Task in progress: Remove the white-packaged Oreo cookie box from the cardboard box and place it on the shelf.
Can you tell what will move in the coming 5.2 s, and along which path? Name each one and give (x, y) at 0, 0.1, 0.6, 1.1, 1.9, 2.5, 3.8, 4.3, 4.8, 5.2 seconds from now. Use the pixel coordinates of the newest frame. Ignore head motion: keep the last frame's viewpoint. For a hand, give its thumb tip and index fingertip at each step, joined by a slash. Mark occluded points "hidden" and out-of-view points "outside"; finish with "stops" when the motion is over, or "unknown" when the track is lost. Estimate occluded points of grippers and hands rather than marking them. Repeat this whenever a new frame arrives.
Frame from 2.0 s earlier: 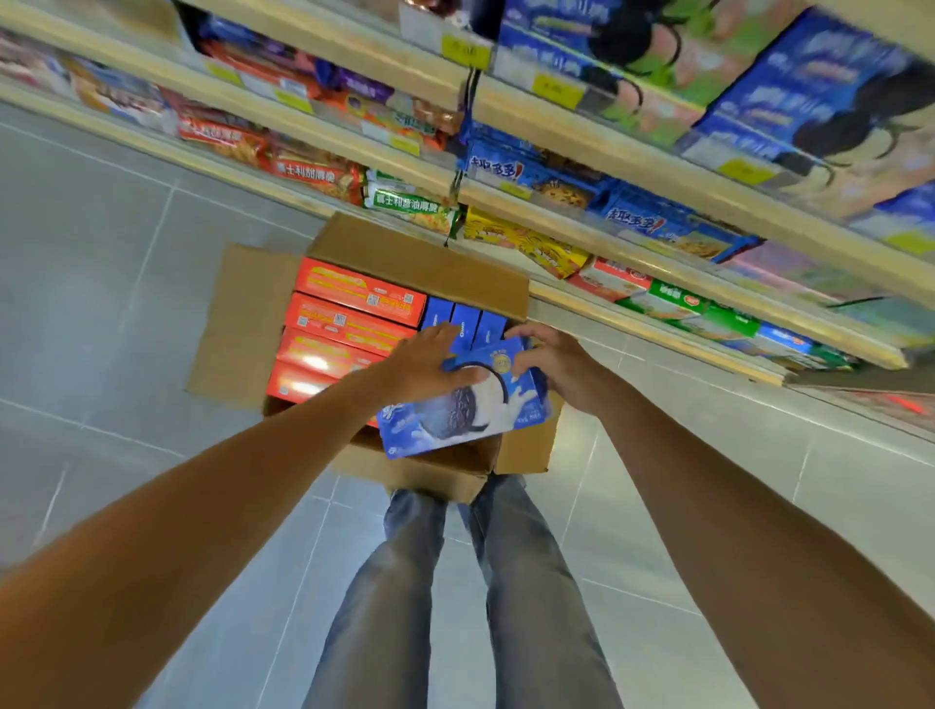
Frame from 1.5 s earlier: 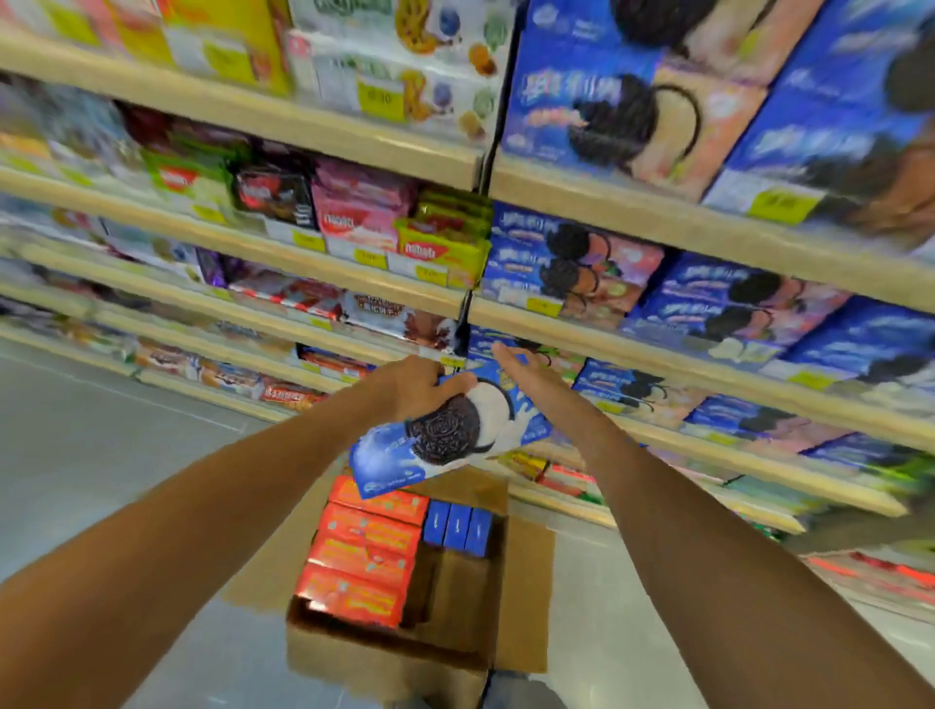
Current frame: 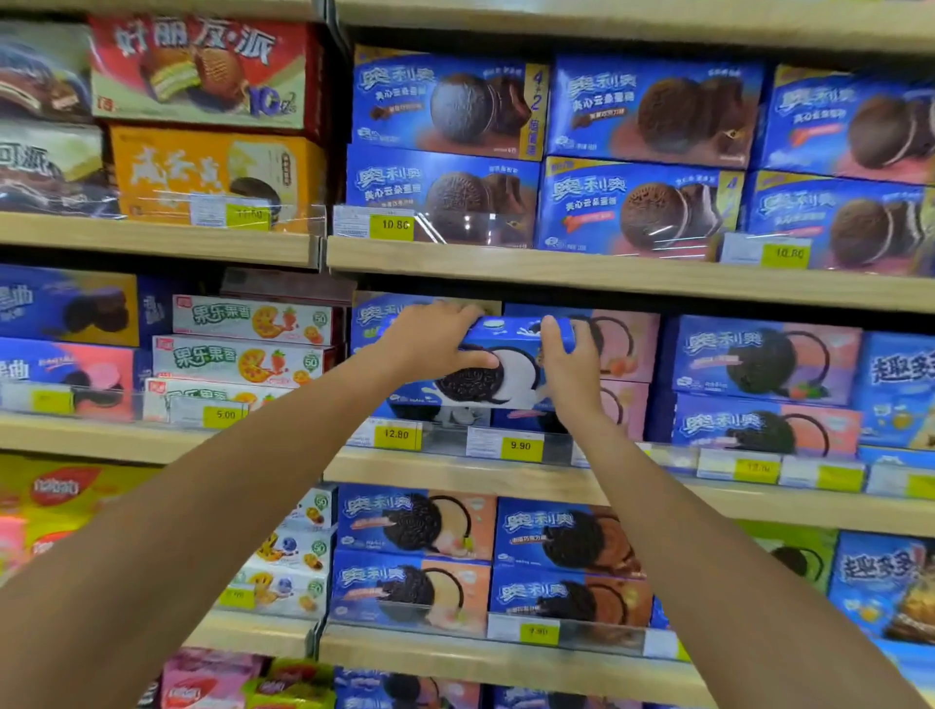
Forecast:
blue Oreo box with milk splash: (479, 365) (477, 373) (423, 403) (408, 411) stops
blue Oreo box with milk splash: outside outside outside outside outside outside outside outside outside (439, 576)
left hand: (498, 357)/(483, 311) (484, 369)/(467, 320) (428, 386)/(410, 356) (408, 409)/(415, 391) unknown
right hand: (546, 319)/(547, 337) (527, 337)/(533, 349) (479, 396)/(498, 393) (491, 412)/(474, 412) outside outside outside outside outside (434, 543)/(464, 471)

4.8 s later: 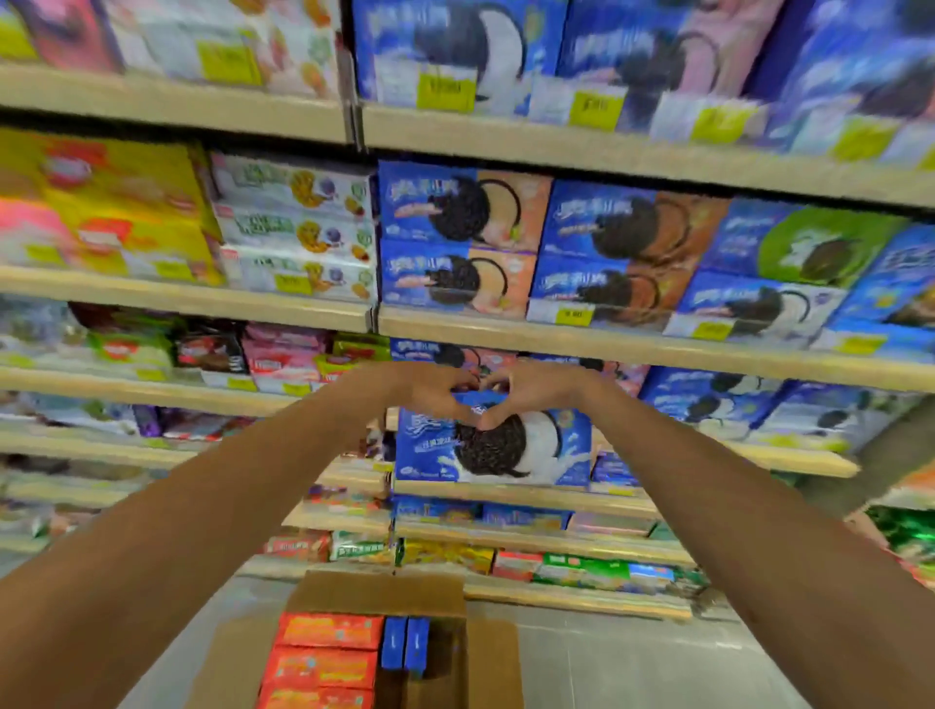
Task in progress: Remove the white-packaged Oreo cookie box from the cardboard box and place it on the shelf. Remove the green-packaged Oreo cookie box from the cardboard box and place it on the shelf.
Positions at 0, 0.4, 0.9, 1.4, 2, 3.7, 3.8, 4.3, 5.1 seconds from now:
blue Oreo box with milk splash: (494, 441) (502, 238) outside outside outside hidden hidden hidden hidden
white and blue coconut Oreo box: (416, 645) (416, 645) (416, 645) (416, 645) (416, 645) (416, 645) (416, 645) (432, 641) (418, 670)
left hand: (489, 417)/(483, 385) (499, 187)/(482, 171) outside outside outside (405, 671)/(402, 654) (409, 666)/(415, 650) (421, 682)/(428, 668) (435, 629)/(426, 630)
right hand: (471, 424)/(472, 400) (507, 188)/(533, 125) outside outside outside (434, 648)/(429, 656) (431, 649)/(426, 654) (426, 653)/(448, 655) (463, 663)/(452, 648)

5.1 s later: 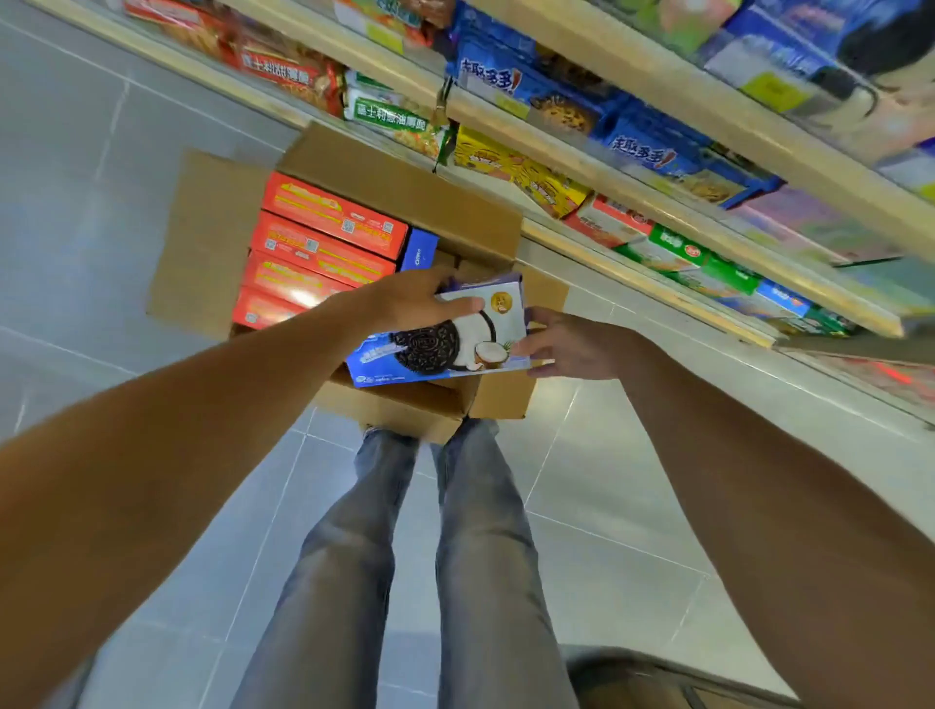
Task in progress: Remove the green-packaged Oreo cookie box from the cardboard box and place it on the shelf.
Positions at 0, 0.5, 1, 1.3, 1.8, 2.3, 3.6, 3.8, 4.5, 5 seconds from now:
white and blue coconut Oreo box: (441, 336) (506, 265) hidden hidden hidden hidden hidden hidden hidden hidden
left hand: (482, 300)/(465, 288) (698, 59)/(520, 146) unknown
right hand: (508, 354)/(498, 328) (754, 31)/(661, 103) unknown

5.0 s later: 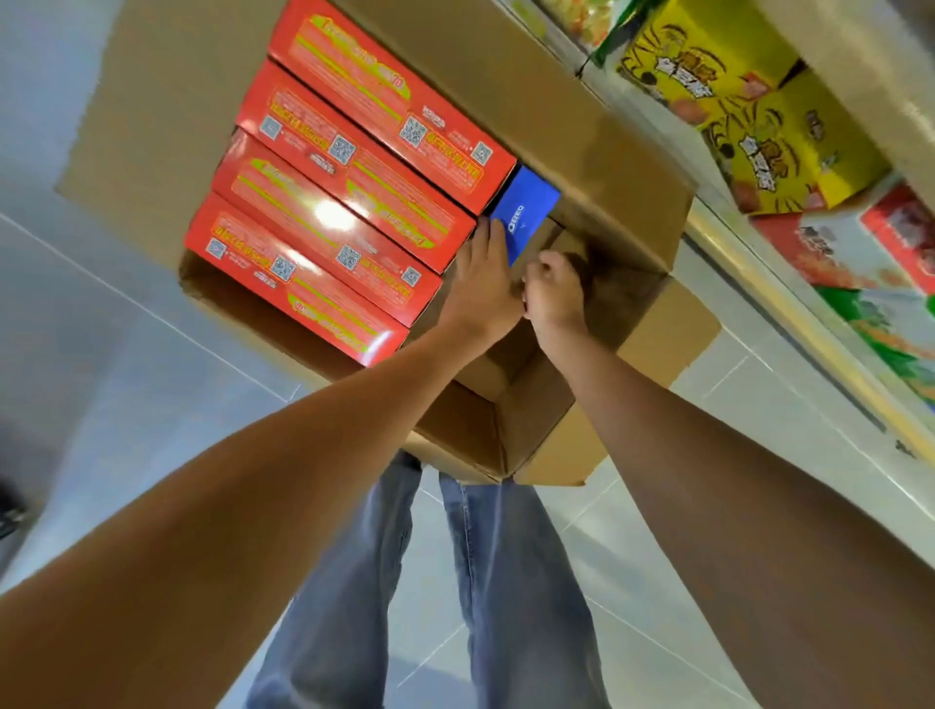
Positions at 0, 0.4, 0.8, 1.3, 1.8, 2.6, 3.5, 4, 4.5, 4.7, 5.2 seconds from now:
green and blue Oreo box: (523, 212) (544, 261) (535, 402) hidden hidden hidden hidden hidden hidden hidden hidden
left hand: (510, 288)/(495, 225) (489, 330)/(505, 297) (597, 352)/(547, 268) unknown
right hand: (528, 263)/(522, 262) (557, 284)/(574, 290) (601, 420)/(603, 380) unknown

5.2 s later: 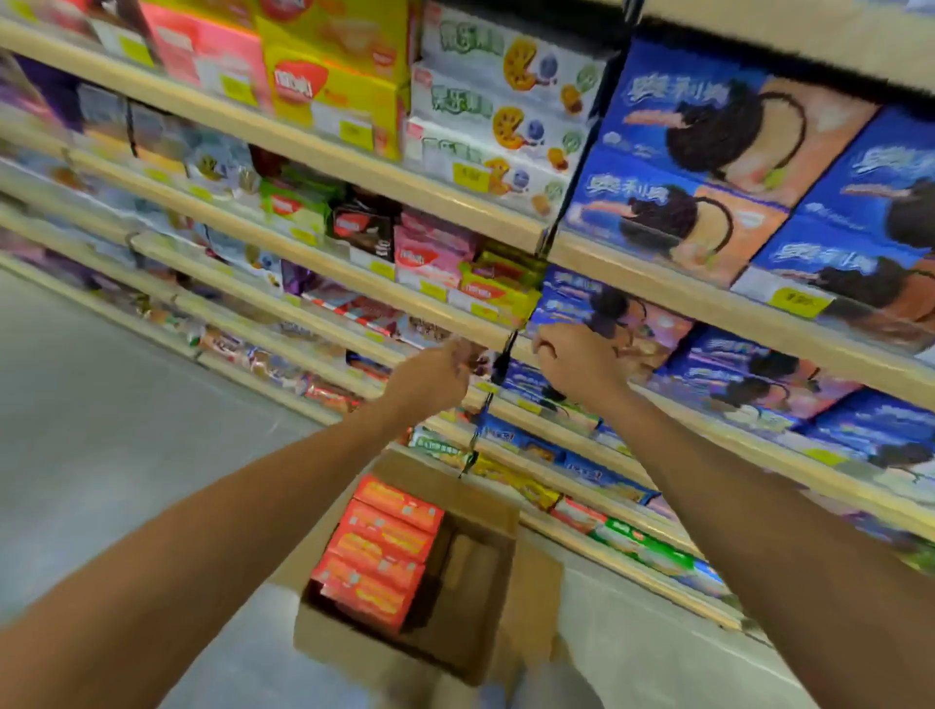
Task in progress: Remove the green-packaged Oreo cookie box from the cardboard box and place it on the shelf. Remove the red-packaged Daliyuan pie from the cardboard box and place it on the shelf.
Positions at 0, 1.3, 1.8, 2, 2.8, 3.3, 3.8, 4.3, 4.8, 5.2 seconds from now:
open brown cardboard box: (424, 577) (424, 571) (422, 579) (419, 591) (418, 596) (408, 604) (348, 618) (191, 478) (44, 377) outside
left hand: (463, 367)/(461, 353) (416, 636)/(388, 654) (404, 665)/(399, 671) (405, 680)/(398, 685) (358, 680)/(364, 693) outside outside outside/(8, 617) outside outside
right hand: (547, 338)/(547, 360) (462, 521)/(450, 499) (466, 532)/(451, 502) (462, 543)/(448, 518) (448, 521)/(452, 521) (477, 504)/(484, 511) (438, 501)/(447, 508) (265, 358)/(270, 362) (85, 249)/(89, 251) outside

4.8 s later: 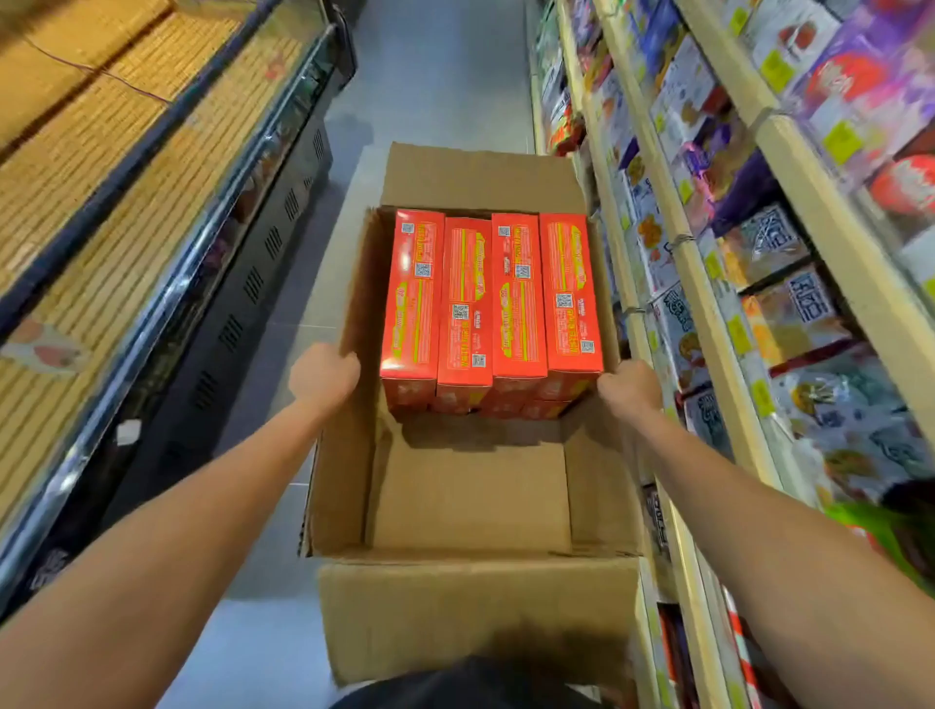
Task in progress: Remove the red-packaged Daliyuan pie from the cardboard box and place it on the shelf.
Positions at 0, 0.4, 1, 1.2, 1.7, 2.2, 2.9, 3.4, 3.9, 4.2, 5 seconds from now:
open brown cardboard box: (475, 398) (483, 257) (501, 169) (496, 166) (481, 215) (495, 254) (505, 260) stops
red Daliyuan pie box: (413, 295) (413, 295) (413, 295) (413, 295) (413, 295) (413, 295) (413, 295) (413, 295) (413, 295) (485, 197) (485, 205)
left hand: (352, 353)/(343, 367) (386, 184)/(376, 196) (432, 100)/(423, 113) (435, 92)/(427, 107) (438, 156)/(432, 165) (452, 209)/(450, 217) (476, 229)/(463, 230) (473, 210)/(466, 213) (489, 191)/(481, 194) (488, 182)/(481, 183) (489, 183)/(486, 184)
right hand: (607, 382)/(609, 393) (588, 220)/(589, 223) (577, 109)/(578, 113) (567, 109)/(567, 110) (536, 177)/(537, 183) (536, 220)/(538, 225) (535, 237)/(550, 232) (514, 225)/(517, 226) (499, 219)/(498, 225) (488, 219)/(488, 225) (497, 218)/(491, 230)

